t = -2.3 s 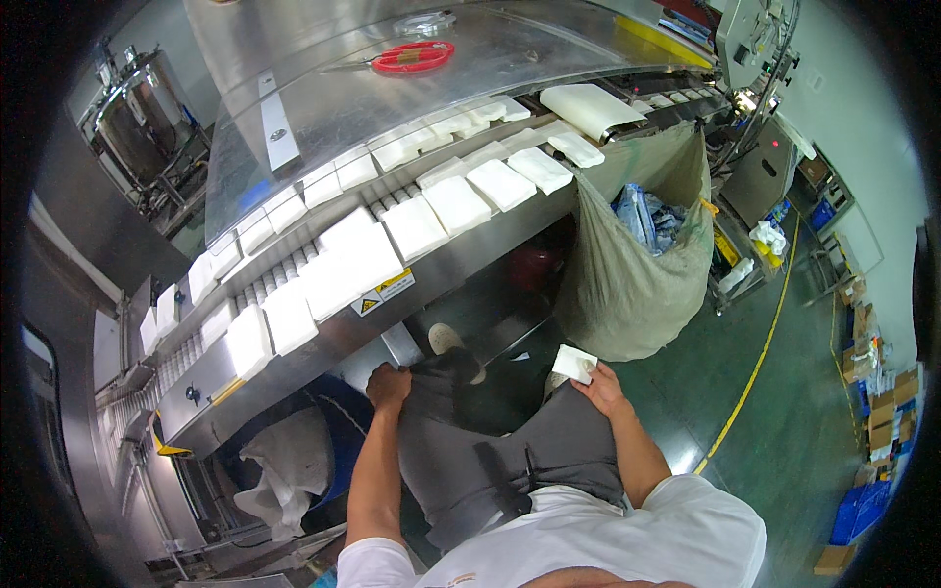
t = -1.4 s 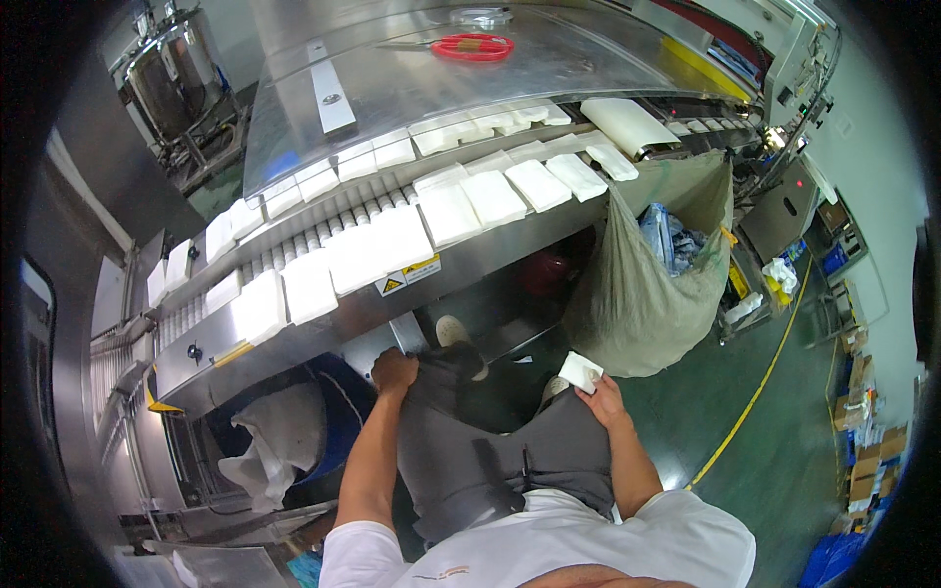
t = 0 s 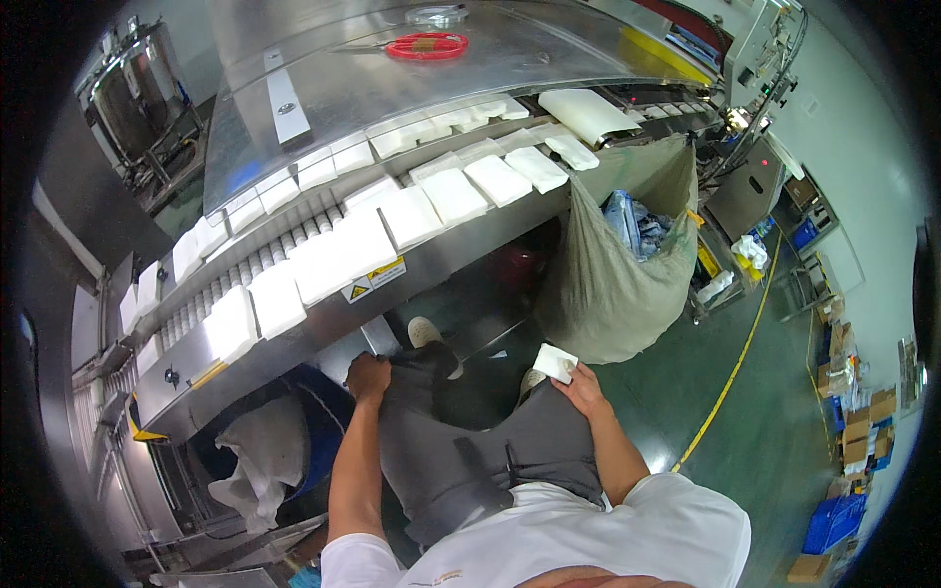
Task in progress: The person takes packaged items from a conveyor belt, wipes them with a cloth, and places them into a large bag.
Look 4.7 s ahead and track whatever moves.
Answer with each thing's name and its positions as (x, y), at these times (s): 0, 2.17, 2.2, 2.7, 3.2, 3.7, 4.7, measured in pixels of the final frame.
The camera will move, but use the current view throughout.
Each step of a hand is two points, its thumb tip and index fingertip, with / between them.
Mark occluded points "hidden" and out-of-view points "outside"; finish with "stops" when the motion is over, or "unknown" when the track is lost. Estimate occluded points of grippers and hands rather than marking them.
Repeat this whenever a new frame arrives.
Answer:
folded white wipe stack: (554, 363) (278, 241) (273, 245) (253, 271) hidden hidden hidden
left hand: (381, 358)/(373, 364) (392, 370)/(372, 371) (391, 370)/(371, 372) (393, 370)/(372, 371) (393, 371)/(372, 370) (392, 371)/(370, 365) (539, 347)/(521, 322)
right hand: (570, 364)/(562, 358) (275, 241)/(291, 233) (270, 246)/(287, 239) (274, 258)/(283, 248) (483, 132)/(495, 129) (510, 144)/(511, 133) (563, 353)/(551, 318)

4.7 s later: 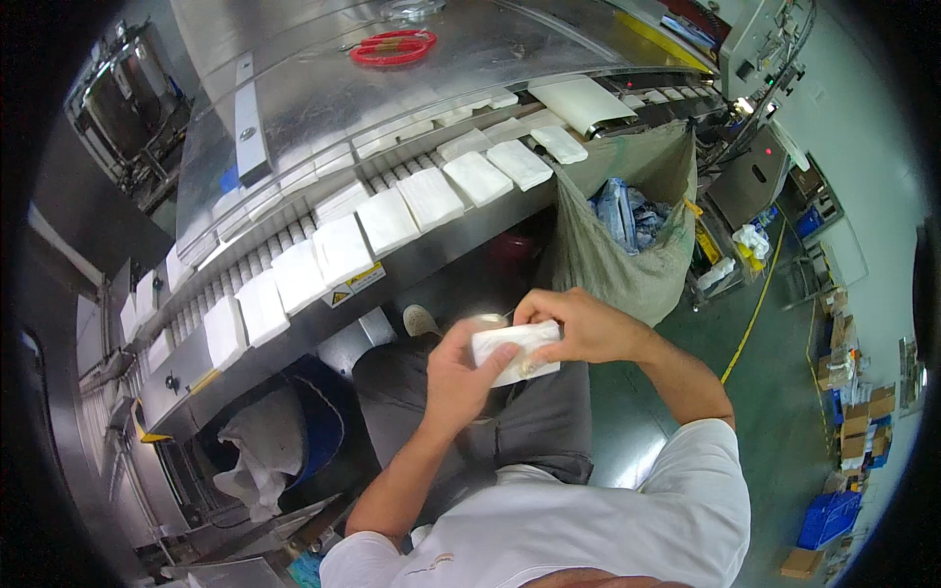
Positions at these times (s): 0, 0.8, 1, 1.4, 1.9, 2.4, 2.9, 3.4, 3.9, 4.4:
folded white wipe stack: (516, 353) (524, 314) (519, 315) (546, 293) (679, 283) (700, 239) (731, 255) (727, 258) (736, 241) (736, 190)
left hand: (515, 352)/(499, 325) (512, 320)/(497, 293) (513, 327)/(496, 299) (540, 301)/(527, 278) (677, 279)/(665, 267) (699, 238)/(684, 230) (736, 259)/(718, 257) (733, 264)/(716, 261) (740, 243)/(724, 239) (663, 90)/(651, 91)
right hand: (539, 359)/(527, 324) (544, 314)/(535, 296) (538, 318)/(532, 306) (569, 296)/(561, 289) (711, 190)/(704, 188) (673, 122)/(667, 123) (635, 100)/(630, 101) (626, 107)/(629, 106) (637, 97)/(638, 94) (743, 196)/(740, 189)

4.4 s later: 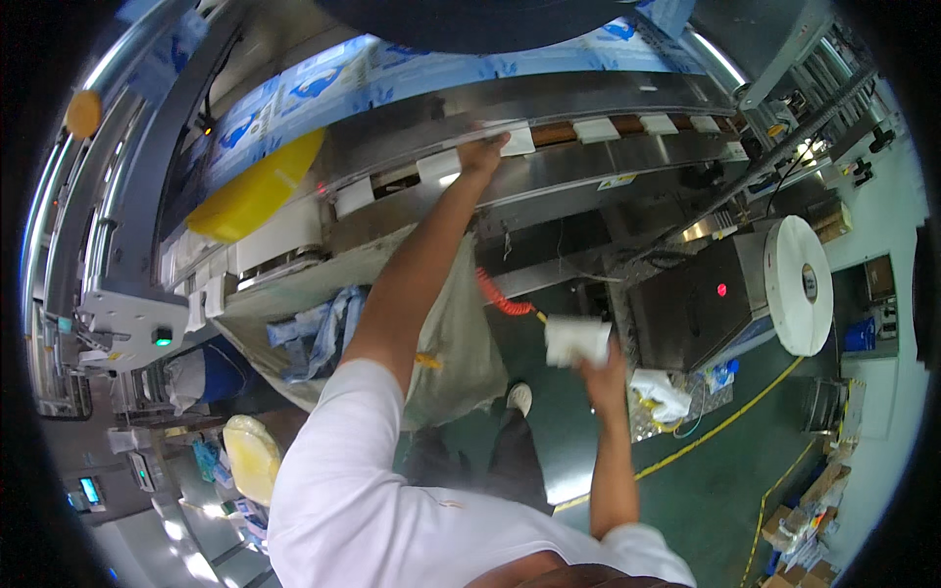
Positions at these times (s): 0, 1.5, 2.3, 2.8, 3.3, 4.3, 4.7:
folded white wipe stack: (576, 341) (176, 486) (158, 427) (190, 434) (197, 422) (178, 409) (238, 402)
left hand: (507, 133)/(490, 135) (189, 504)/(176, 472) (166, 440)/(154, 407) (185, 440)/(193, 414) (194, 432)/(196, 409) (181, 409)/(179, 393) (231, 400)/(235, 390)
right hand: (581, 357)/(591, 339) (177, 480)/(159, 474) (162, 435)/(152, 421) (197, 440)/(192, 435) (200, 427)/(200, 408) (179, 421)/(175, 411) (397, 287)/(420, 271)

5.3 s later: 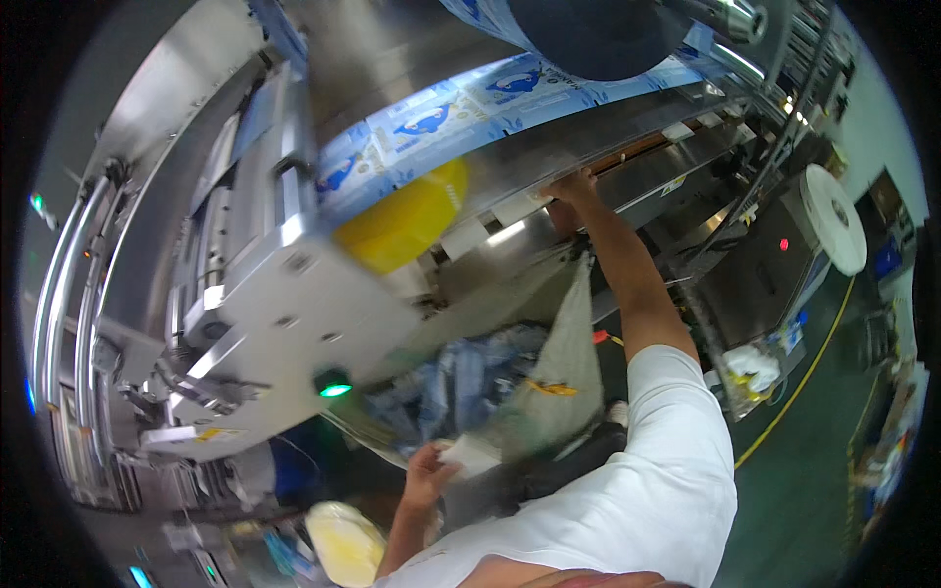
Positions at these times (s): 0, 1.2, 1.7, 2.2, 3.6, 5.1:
folded white wipe stack: (470, 456) (692, 340) (613, 256) (603, 350) (432, 571) (265, 483)
crumpled white wipe stack: hidden hidden hidden hidden (433, 556) (280, 457)
left hand: (454, 466)/(451, 446) (644, 143)/(629, 135) (613, 252)/(604, 238) (602, 350)/(589, 336) outside/(424, 538) (268, 494)/(264, 459)
right hand: (542, 182)/(565, 158) (691, 342)/(698, 318) (638, 212)/(632, 180) (655, 142)/(654, 132) (440, 554)/(434, 530) (281, 453)/(279, 437)

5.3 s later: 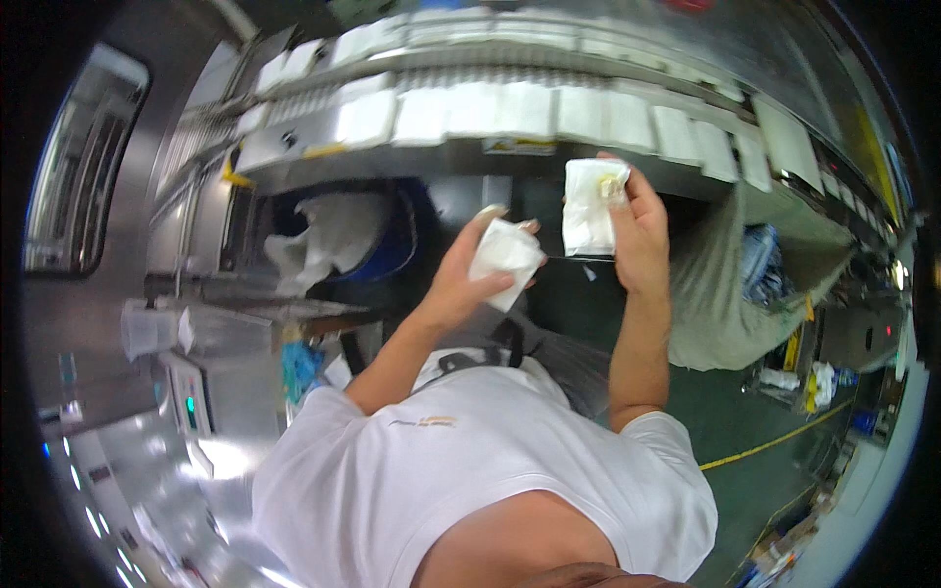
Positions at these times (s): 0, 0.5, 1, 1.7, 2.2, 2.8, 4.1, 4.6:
folded white wipe stack: (506, 262) (474, 283) (446, 252) (534, 272) (597, 272) (569, 275) (537, 250) (517, 320)
crumpled white wipe stack: (594, 206) (254, 360) (238, 376) stops
left hand: (516, 282)/(505, 215) (473, 299)/(464, 248) (458, 272)/(435, 204) (539, 277)/(512, 159) (571, 278)/(587, 235) (529, 268)/(548, 226) (526, 239)/(549, 251) (515, 308)/(557, 278)
right hand: (600, 195)/(593, 163) (246, 376)/(247, 362) (258, 358)/(248, 341) (546, 285)/(548, 259) (612, 293)/(605, 291) (586, 290)/(599, 265) (537, 292)/(533, 278) (544, 333)/(535, 311)

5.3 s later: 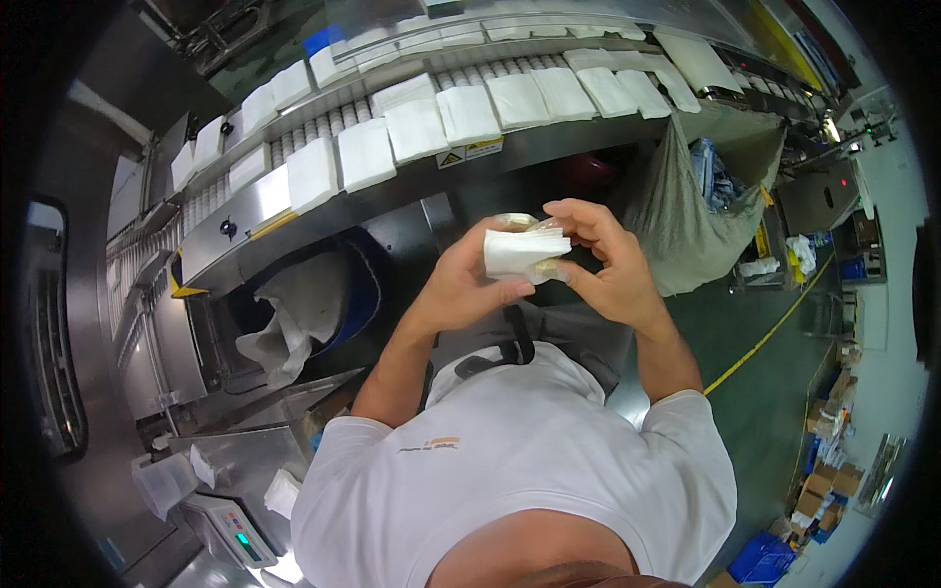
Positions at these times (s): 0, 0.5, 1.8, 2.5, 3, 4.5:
folded white wipe stack: (525, 253) (557, 263) (585, 250) (622, 262) (600, 289) (521, 168)
left hand: (530, 286)/(525, 228) (562, 278)/(568, 239) (584, 260)/(587, 231) (591, 322)/(576, 199) (578, 284)/(593, 257) (497, 170)/(484, 137)
right hand: (556, 266)/(553, 208) (596, 275)/(596, 257) (647, 264)/(662, 240) (647, 277)/(636, 244) (607, 305)/(624, 266) (550, 164)/(537, 155)

